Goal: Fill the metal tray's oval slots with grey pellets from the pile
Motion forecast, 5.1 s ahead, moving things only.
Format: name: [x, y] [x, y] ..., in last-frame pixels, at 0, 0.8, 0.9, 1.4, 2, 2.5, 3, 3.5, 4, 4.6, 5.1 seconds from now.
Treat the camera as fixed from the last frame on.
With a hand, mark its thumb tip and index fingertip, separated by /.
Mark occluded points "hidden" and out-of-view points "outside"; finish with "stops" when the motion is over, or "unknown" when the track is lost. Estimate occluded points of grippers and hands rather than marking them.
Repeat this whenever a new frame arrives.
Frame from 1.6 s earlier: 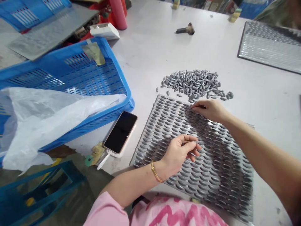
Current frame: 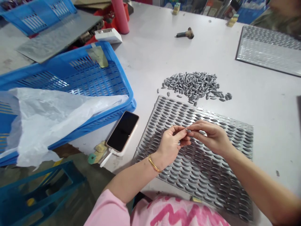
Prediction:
handful of grey pellets: hidden [178, 139] [179, 139] hidden hidden hidden [183, 144] [182, 142] [180, 139] stops
grey oval pellet: hidden hidden hidden hidden hidden hidden [192, 131] [200, 111] hidden hidden hidden
left hand: [189, 131]/[186, 131] [179, 127]/[180, 131] [179, 127]/[181, 131] [187, 130]/[189, 131] [188, 131]/[190, 130] [191, 132]/[187, 136] [192, 131]/[189, 134] [187, 132]/[188, 134] [174, 121]/[185, 126] [185, 136]/[184, 130] [185, 133]/[183, 131]
right hand: [191, 134]/[188, 131] [187, 143]/[181, 139] [188, 144]/[183, 142] [200, 110]/[199, 110] [197, 110]/[191, 109] [196, 136]/[193, 132] [200, 131]/[193, 131] [202, 113]/[199, 114] [194, 128]/[188, 124] [207, 112]/[205, 112] [204, 111]/[200, 112]

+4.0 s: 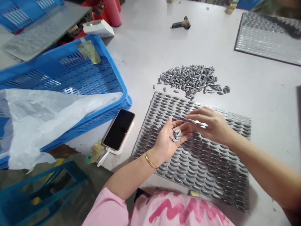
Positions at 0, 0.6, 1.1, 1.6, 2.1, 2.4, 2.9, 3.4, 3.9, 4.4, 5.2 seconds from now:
handful of grey pellets: [176, 135] [177, 136] [176, 136] [176, 135] [185, 140] [189, 139] [195, 137] [196, 139] [197, 138] [196, 137] [194, 136]
grey oval pellet: hidden hidden hidden hidden hidden [213, 144] [213, 109] [206, 109] hidden hidden hidden
left hand: [170, 117]/[181, 122] [181, 132]/[180, 126] [181, 129]/[180, 127] [172, 120]/[179, 124] [187, 123]/[191, 127] [219, 145]/[210, 145] [196, 130]/[197, 125] [198, 127]/[202, 126] [189, 122]/[201, 125] [180, 118]/[202, 122] [186, 120]/[201, 124]
right hand: [190, 124]/[184, 119] [204, 107]/[202, 107] [201, 106]/[197, 107] [201, 107]/[197, 105] [195, 136]/[192, 136] [215, 146]/[211, 145] [217, 110]/[212, 111] [209, 110]/[205, 111] [205, 131]/[195, 128] [212, 133]/[207, 135] [211, 108]/[207, 109]

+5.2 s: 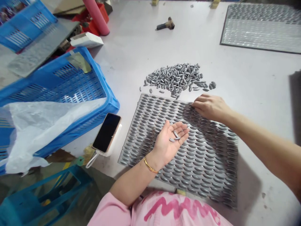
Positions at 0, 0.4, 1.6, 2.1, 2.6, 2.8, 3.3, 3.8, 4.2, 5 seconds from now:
grey oval pellet: hidden hidden hidden hidden hidden hidden [196, 128] [199, 107] [200, 106] hidden
left hand: [168, 121]/[181, 124] [166, 120]/[179, 123] [177, 123]/[183, 125] [177, 122]/[185, 125] [178, 121]/[190, 124] [181, 123]/[191, 125] [195, 130]/[193, 130] [191, 129]/[189, 128] [190, 130]/[189, 128] [188, 129]/[189, 129]
right hand: [196, 107]/[193, 108] [196, 106]/[191, 106] [204, 112]/[197, 110] [204, 110]/[197, 109] [191, 138]/[182, 137] [195, 137]/[189, 138] [203, 130]/[198, 130] [204, 108]/[199, 108] [204, 108]/[199, 109] [194, 106]/[191, 109]

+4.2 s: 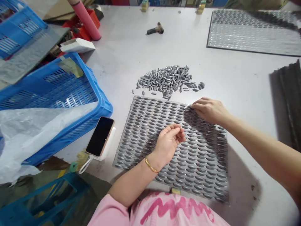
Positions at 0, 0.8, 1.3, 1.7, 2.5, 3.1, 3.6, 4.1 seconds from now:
right hand: [195, 108]/[191, 109] [185, 107]/[182, 109] [185, 107]/[181, 108] [186, 105]/[182, 107] [186, 103]/[182, 105] [194, 109]/[190, 111] [193, 109]/[189, 110] [192, 106]/[189, 108]

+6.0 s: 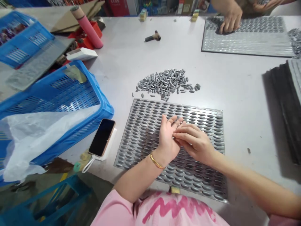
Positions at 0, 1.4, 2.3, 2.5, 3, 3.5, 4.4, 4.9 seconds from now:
handful of grey pellets: hidden hidden [182, 82] [181, 82] [199, 81] [184, 140] [186, 148] [183, 146]
grey oval pellet: [174, 137] [192, 110] hidden hidden hidden hidden hidden hidden
left hand: [163, 116]/[177, 117] [166, 116]/[173, 118] [165, 117]/[171, 118] [165, 117]/[170, 118] [167, 118]/[172, 119] [176, 124]/[186, 127] [195, 136]/[191, 139] [192, 135]/[188, 139]
right hand: [179, 140]/[169, 137] [196, 108]/[192, 109] [175, 85]/[181, 79] [176, 85]/[182, 81] [193, 67]/[195, 73] [173, 137]/[172, 139] [199, 140]/[196, 134] [197, 143]/[192, 140]

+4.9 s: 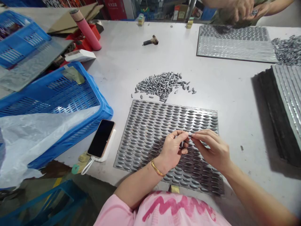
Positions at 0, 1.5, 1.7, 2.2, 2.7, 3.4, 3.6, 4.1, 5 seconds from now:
handful of grey pellets: [182, 144] [185, 139] [185, 140] [183, 138] [186, 139] [190, 142] [190, 143] [188, 143] [186, 142]
grey oval pellet: [190, 136] [199, 110] [199, 110] [198, 109] hidden hidden hidden hidden hidden
left hand: [190, 133]/[186, 137] [187, 130]/[186, 132] [188, 130]/[186, 132] [183, 129]/[186, 130] [190, 131]/[186, 132] [200, 134]/[195, 137] [201, 135]/[196, 138] [199, 135]/[194, 139] [196, 134]/[191, 138]
right hand: [195, 141]/[190, 138] [202, 111]/[200, 113] [201, 111]/[200, 113] [200, 111]/[199, 113] [210, 113]/[206, 113] [202, 139]/[199, 138] [203, 138]/[200, 139] [201, 141]/[196, 138] [200, 110]/[196, 112]

